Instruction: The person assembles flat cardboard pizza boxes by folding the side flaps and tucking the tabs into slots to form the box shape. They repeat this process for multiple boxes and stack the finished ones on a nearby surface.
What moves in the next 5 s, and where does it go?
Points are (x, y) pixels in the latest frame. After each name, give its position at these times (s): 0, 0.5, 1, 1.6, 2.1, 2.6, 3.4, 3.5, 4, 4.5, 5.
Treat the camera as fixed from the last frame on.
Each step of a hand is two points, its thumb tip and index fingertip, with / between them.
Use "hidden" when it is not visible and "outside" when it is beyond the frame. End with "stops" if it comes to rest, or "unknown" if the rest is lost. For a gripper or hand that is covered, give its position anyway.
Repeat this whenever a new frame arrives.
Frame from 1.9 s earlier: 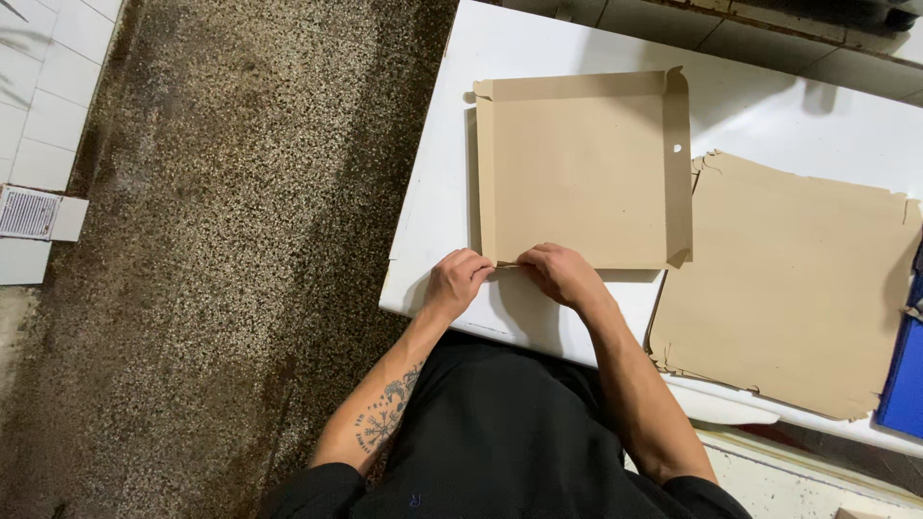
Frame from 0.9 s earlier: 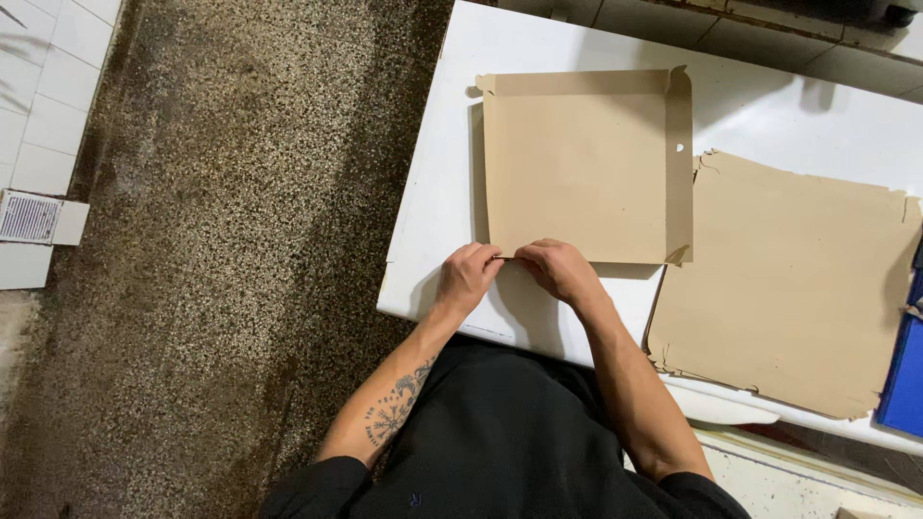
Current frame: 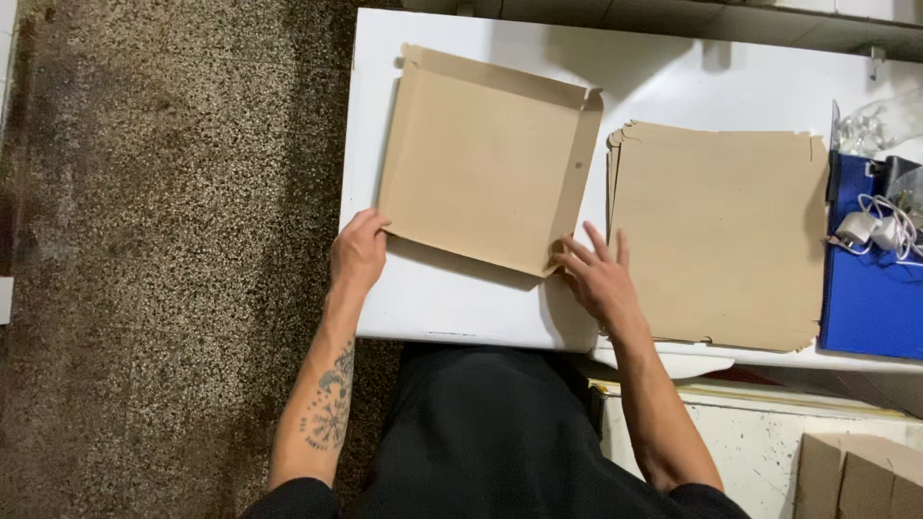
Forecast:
brown cardboard pizza box tray with a round hole: (489, 164) (503, 173) (484, 161) (490, 157) (495, 156) (475, 167) (502, 177) (501, 176) (514, 177) stops
left hand: (380, 235)/(387, 226) (498, 315)/(497, 274) (441, 281)/(438, 283) (455, 273)/(449, 278) (451, 269)/(450, 268) (428, 258)/(435, 242) (444, 289)/(444, 280) (446, 292)/(444, 281) (432, 266)/(430, 265) (435, 265)/(433, 266) (444, 268)/(445, 266)
right hand: (567, 279)/(555, 259) (515, 288)/(520, 287) (472, 266)/(477, 265) (471, 262)/(475, 262) (477, 262)/(477, 261) (535, 274)/(532, 268) (485, 277)/(484, 276) (483, 272)/(483, 272) (472, 268)/(465, 264) (464, 264)/(458, 260) (463, 260)/(461, 259)

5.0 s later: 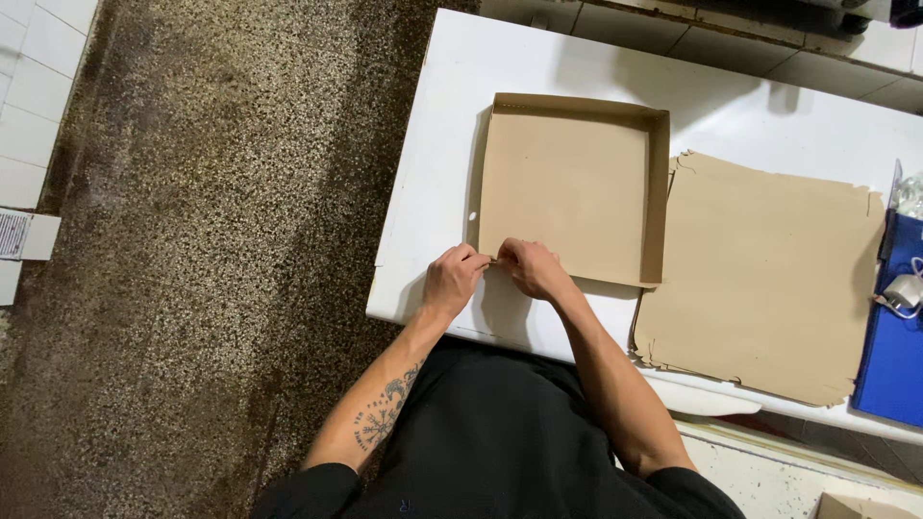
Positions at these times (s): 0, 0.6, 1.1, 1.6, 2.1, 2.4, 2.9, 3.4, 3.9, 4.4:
brown cardboard pizza box tray with a round hole: (573, 189) (571, 189) (566, 186) (536, 177) (557, 179) (558, 187) stops
left hand: (484, 266)/(486, 264) (484, 262)/(482, 257) (456, 251)/(467, 245) (476, 258)/(480, 246) (480, 285)/(481, 279) (475, 272)/(471, 273) (471, 268)/(470, 268) (481, 269)/(477, 268) (483, 269)/(483, 269) (484, 268)/(482, 262)
right hand: (504, 261)/(502, 260) (504, 266)/(501, 265) (589, 287)/(584, 284) (541, 300)/(536, 273) (514, 277)/(516, 274) (502, 275)/(497, 271) (498, 262)/(494, 264) stops

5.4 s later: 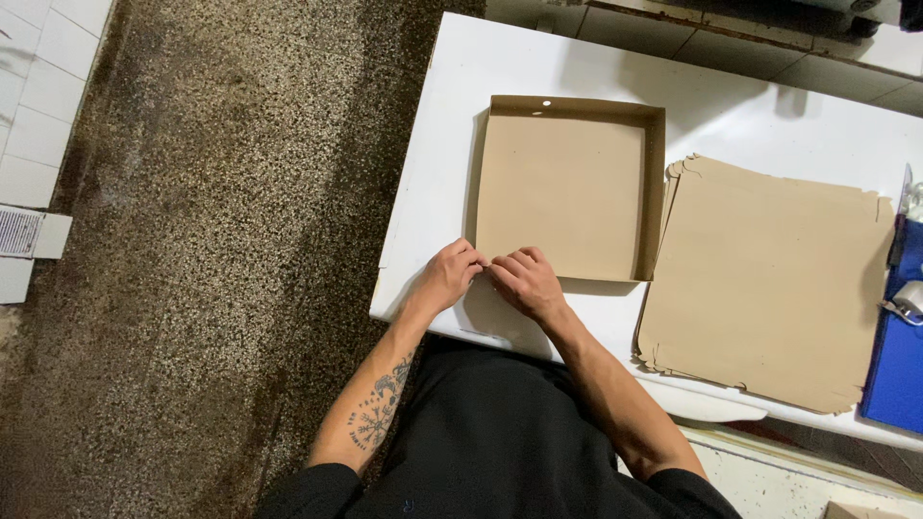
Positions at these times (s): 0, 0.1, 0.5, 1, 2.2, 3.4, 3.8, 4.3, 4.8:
brown cardboard pizza box tray with a round hole: (568, 189) (568, 186) (568, 186) (567, 188) (572, 195) (572, 195) (565, 230) (542, 203) (560, 216)
left hand: (481, 265)/(484, 266) (480, 268)/(482, 267) (474, 265)/(480, 266) (464, 264)/(471, 258) (557, 324)/(566, 312) (524, 289)/(523, 262) (496, 298)/(489, 282) (447, 243)/(438, 231) (437, 250)/(444, 228)
right hand: (493, 271)/(493, 271) (494, 268)/(494, 267) (501, 310)/(496, 307) (506, 312)/(495, 300) (621, 389)/(617, 382) (657, 393)/(655, 400) (628, 344)/(621, 350) (588, 297)/(594, 302) (592, 331)/(604, 325)

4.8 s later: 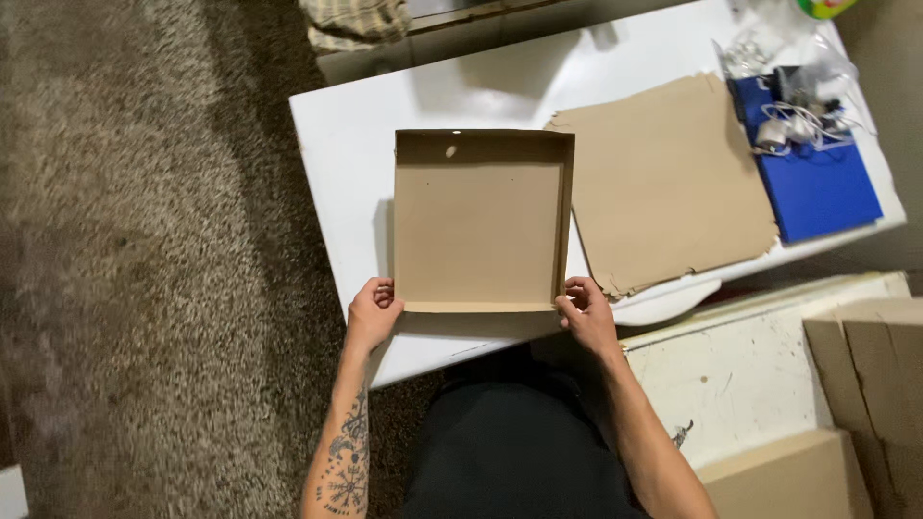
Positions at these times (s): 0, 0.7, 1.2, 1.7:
brown cardboard pizza box tray with a round hole: (482, 222) (776, 418) outside outside
left hand: (397, 305)/(393, 283) (633, 398)/(642, 367) outside/(759, 505) outside/(772, 513)
right hand: (558, 299)/(564, 288) outside outside outside

